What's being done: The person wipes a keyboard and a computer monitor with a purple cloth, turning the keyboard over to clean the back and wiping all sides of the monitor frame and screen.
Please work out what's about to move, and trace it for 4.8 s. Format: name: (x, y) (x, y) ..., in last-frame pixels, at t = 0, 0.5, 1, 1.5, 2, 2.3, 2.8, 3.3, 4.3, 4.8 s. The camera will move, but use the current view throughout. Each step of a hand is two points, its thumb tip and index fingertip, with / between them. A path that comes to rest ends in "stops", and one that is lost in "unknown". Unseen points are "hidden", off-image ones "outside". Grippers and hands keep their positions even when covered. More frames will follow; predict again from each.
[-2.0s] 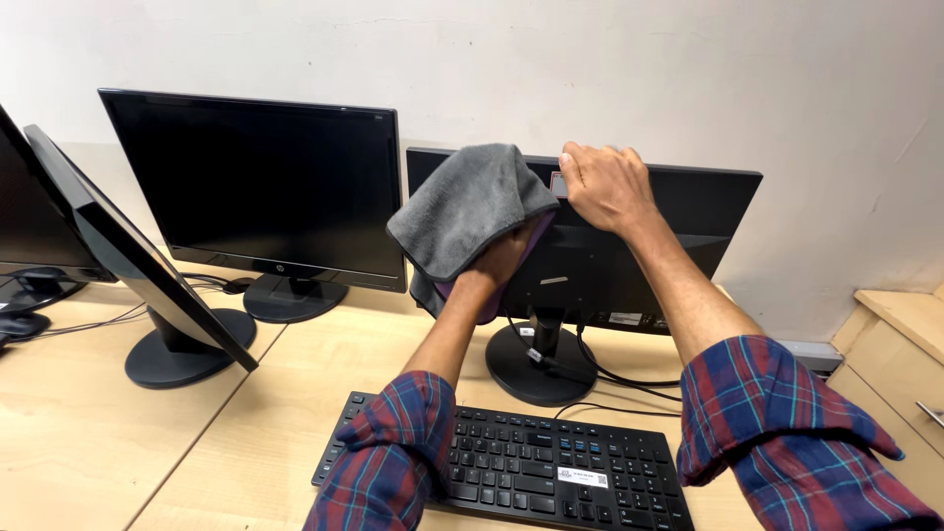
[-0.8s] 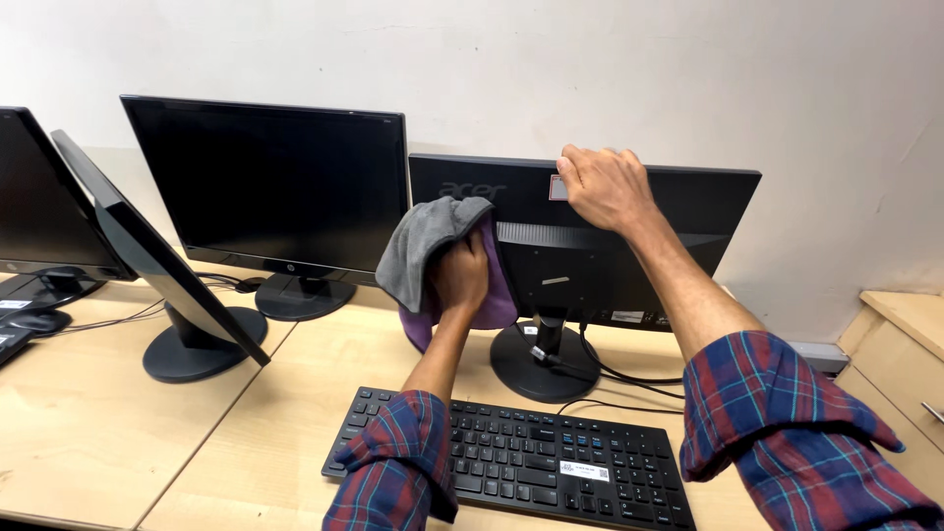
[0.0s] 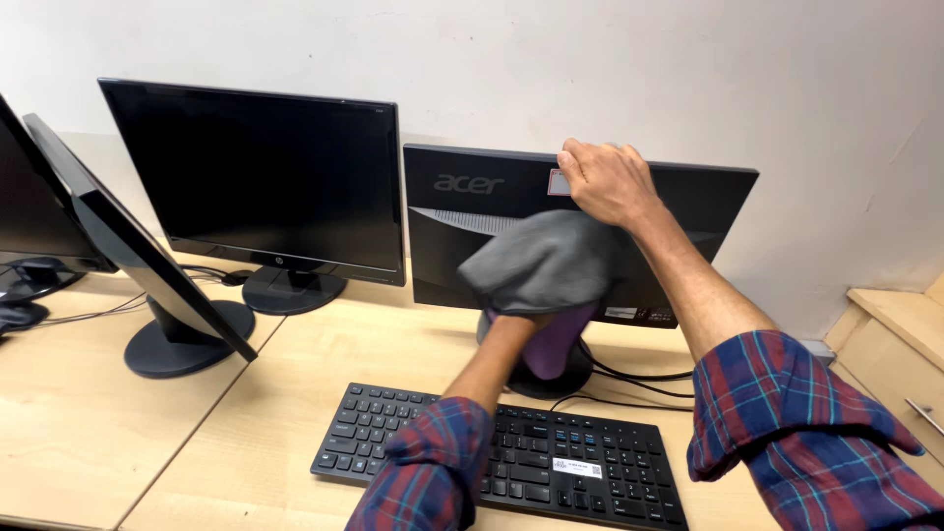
purple and grey cloth: (543, 280) (444, 303) (490, 326) (457, 313) (484, 309) (521, 329) (513, 337) (483, 355) (469, 338) (486, 348)
left hand: (573, 264)/(568, 235) (474, 275)/(452, 282) (537, 292)/(524, 299) (482, 269)/(478, 276) (546, 293)/(531, 280) (577, 332)/(574, 322) (562, 336)/(567, 310) (525, 345)/(522, 340) (508, 353)/(520, 337) (519, 310)/(532, 297)

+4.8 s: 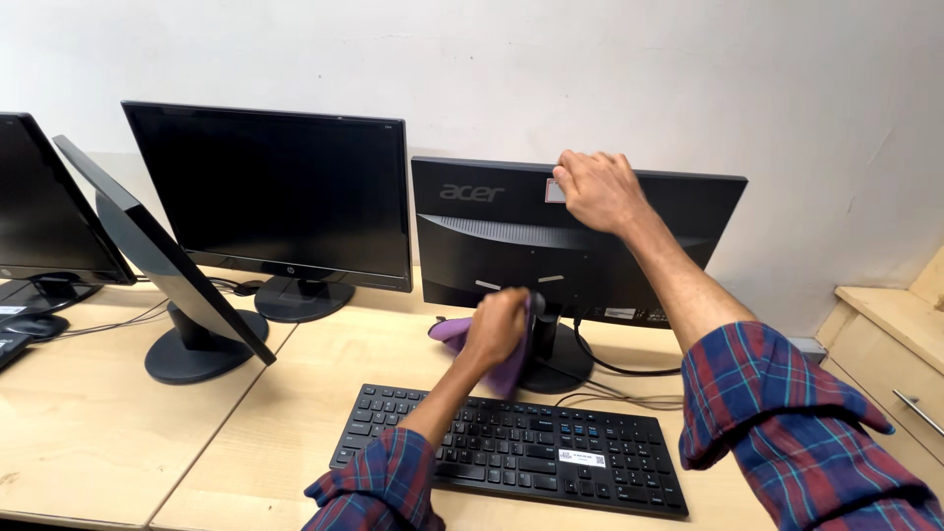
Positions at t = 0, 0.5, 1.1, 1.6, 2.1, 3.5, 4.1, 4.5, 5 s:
purple and grey cloth: (487, 342) (565, 298) (652, 229) (479, 242) (575, 246) (643, 249) (668, 252) (645, 269) (517, 267)
black Acer monitor: (572, 245) (565, 236) (557, 239) (555, 235) (557, 239) (545, 237) (549, 239) stops
left hand: (518, 306)/(530, 294) (562, 222)/(566, 202) (487, 163)/(464, 153) (468, 156)/(465, 158) (472, 152)/(469, 160) (492, 171)/(456, 163) stops
right hand: (562, 173)/(568, 184) (564, 240)/(578, 199) (687, 153)/(660, 154) (473, 161)/(489, 146) (586, 158)/(599, 152) (625, 207)/(673, 181) (651, 224)/(682, 181) (636, 246)/(659, 221) (478, 270)/(477, 228)

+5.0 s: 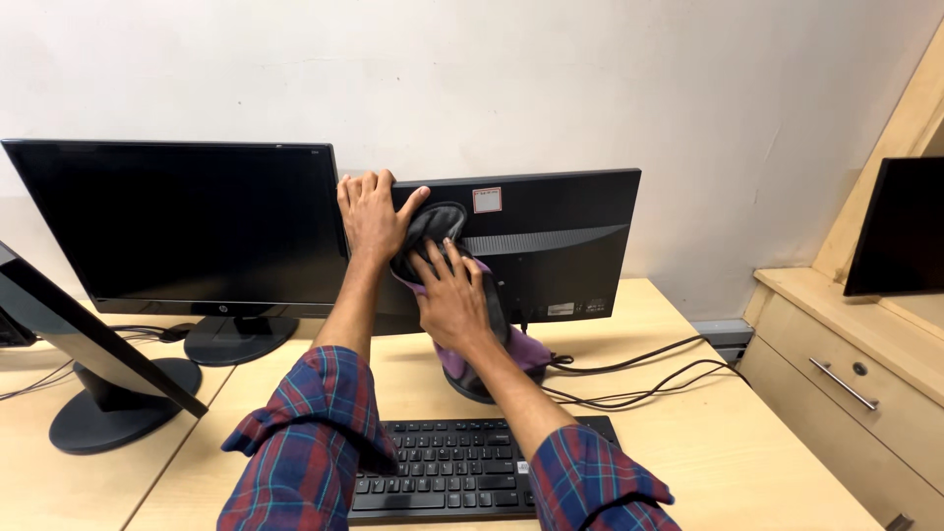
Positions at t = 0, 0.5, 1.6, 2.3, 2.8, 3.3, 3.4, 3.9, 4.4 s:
purple and grey cloth: (460, 288) (559, 307) (518, 357) (562, 344) (508, 357) (526, 378) (545, 377) (564, 362) (529, 428)
black Acer monitor: (494, 254) (491, 254) (493, 251) (492, 248) (492, 251) (491, 248) (491, 248) (498, 249) (516, 280)
left hand: (427, 190)/(387, 181) (429, 192)/(391, 185) (432, 191)/(388, 185) (430, 188)/(385, 184) (434, 191)/(388, 188) (436, 190)/(386, 193) (439, 189)/(388, 193) (482, 191)/(442, 183) (516, 197)/(523, 191)
right hand: (420, 295)/(414, 252) (564, 292)/(599, 270) (526, 329)/(533, 331) (603, 312)/(589, 318) (480, 378)/(476, 353) (494, 389)/(509, 368) (512, 387)/(528, 356) (541, 366)/(542, 343) (498, 407)/(539, 353)

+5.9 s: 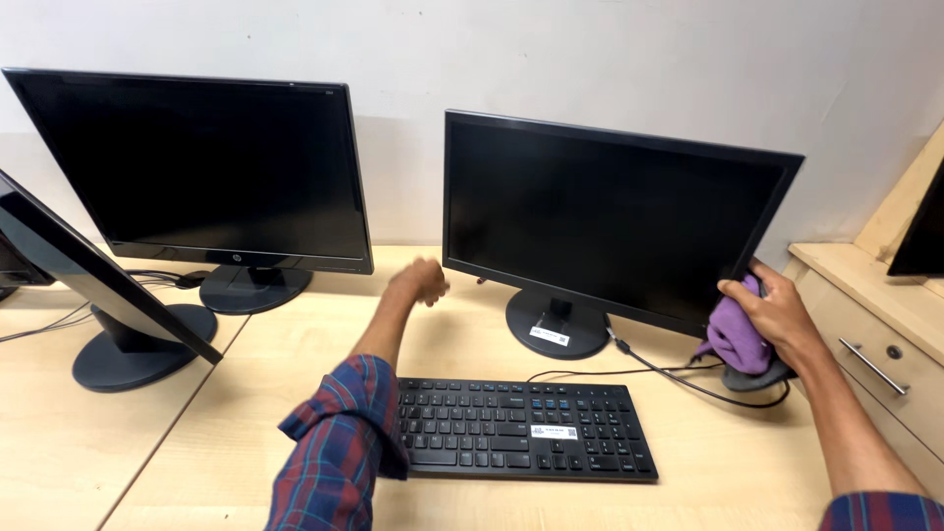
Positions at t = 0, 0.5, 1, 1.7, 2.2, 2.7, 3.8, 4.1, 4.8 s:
purple and grey cloth: (742, 339) (746, 336) (751, 339) (731, 357) (687, 366) (554, 367) (263, 336) (247, 342) (250, 334)
black Acer monitor: (608, 224) (608, 209) (608, 220) (590, 228) (454, 225) stops
small black monitor with round base: (97, 273) (97, 273) (97, 273) (97, 273) (97, 273) (97, 273) outside outside (83, 294)
small black stick-shaped item: (481, 280) (492, 301) (502, 320) hidden hidden hidden (504, 310) stops
left hand: (447, 285)/(444, 290) (490, 275)/(489, 270) (497, 311)/(507, 326) (507, 312)/(505, 294) (492, 332)/(502, 316) (392, 377)/(377, 359) (111, 249)/outside outside outside
right hand: (723, 286)/(725, 269) (730, 283)/(733, 272) (728, 280)/(735, 267) (715, 289)/(729, 286) (684, 319)/(711, 292) (553, 304)/(536, 303) (242, 277)/(239, 274) (231, 281)/(231, 278) (230, 265)/(244, 265)

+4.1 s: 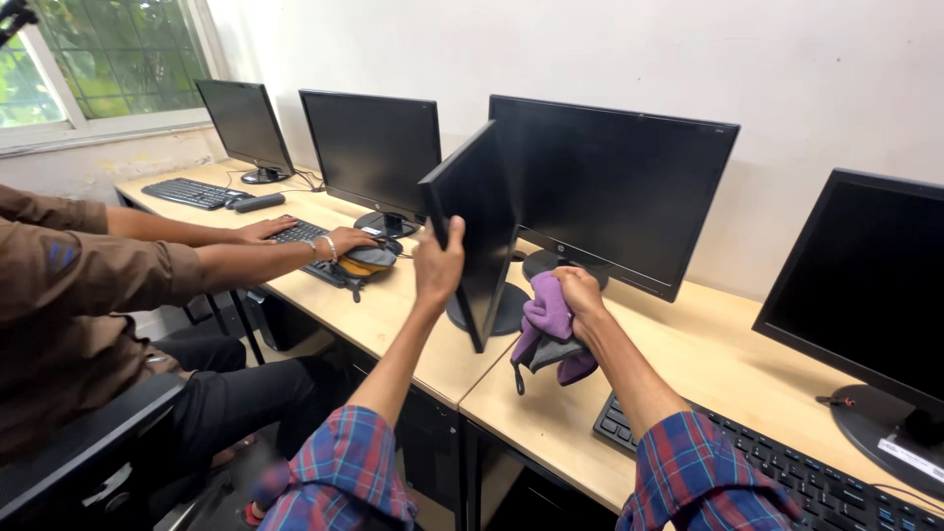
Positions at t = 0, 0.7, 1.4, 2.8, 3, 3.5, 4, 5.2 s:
purple and grey cloth: (549, 324) (562, 319) (521, 232) (447, 239) (450, 245) (464, 253) (478, 301) (467, 338)
small black monitor with round base: (475, 229) (510, 253) (516, 250) (524, 244) stops
left hand: (462, 218)/(450, 210) (405, 220)/(413, 227) (372, 158)/(410, 165) (368, 165)/(403, 174) (377, 159)/(406, 168) (385, 151)/(416, 164) stops
right hand: (556, 272)/(554, 269) (571, 260)/(574, 263) (524, 205)/(561, 173) (391, 271)/(394, 212) (396, 275)/(397, 216) (413, 281)/(416, 223) (432, 326)/(432, 281) (436, 360)/(427, 324)

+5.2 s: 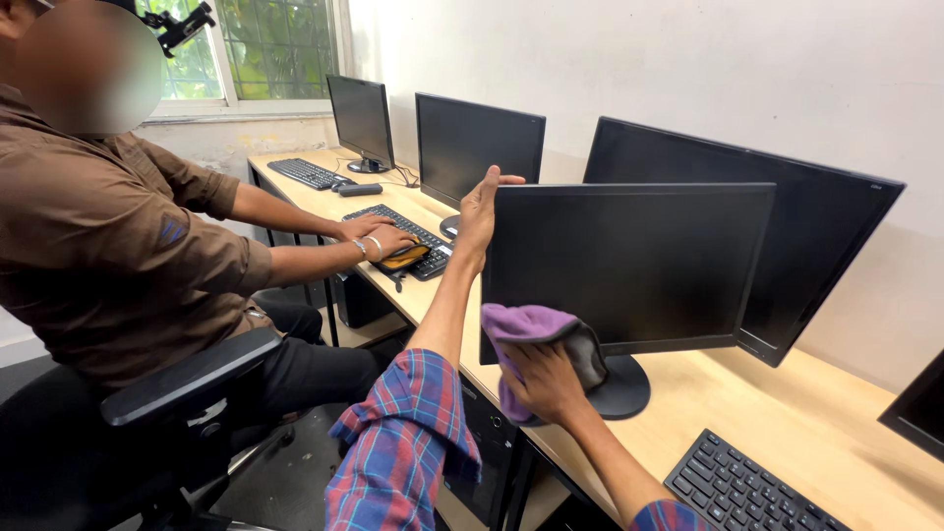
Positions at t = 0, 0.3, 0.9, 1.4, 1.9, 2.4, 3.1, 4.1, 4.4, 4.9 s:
purple and grey cloth: (540, 354) (573, 348) (627, 248) (528, 256) (542, 241) (628, 211) (520, 274) (556, 363) (589, 358) (565, 382)
left hand: (496, 168)/(523, 183) (492, 167)/(520, 182) (491, 169)/(520, 181) (491, 173)/(517, 183) (487, 168)/(508, 186) (483, 160)/(514, 178) (476, 166)/(507, 179) (488, 168)/(512, 181) stops
right hand: (506, 369)/(503, 332) (534, 357)/(545, 311) (597, 210)/(660, 196) (488, 248)/(526, 197) (509, 236)/(512, 184) (601, 197)/(624, 154) (489, 270)/(489, 214) (544, 366)/(519, 346) (574, 356)/(552, 341) (561, 387)/(537, 354)

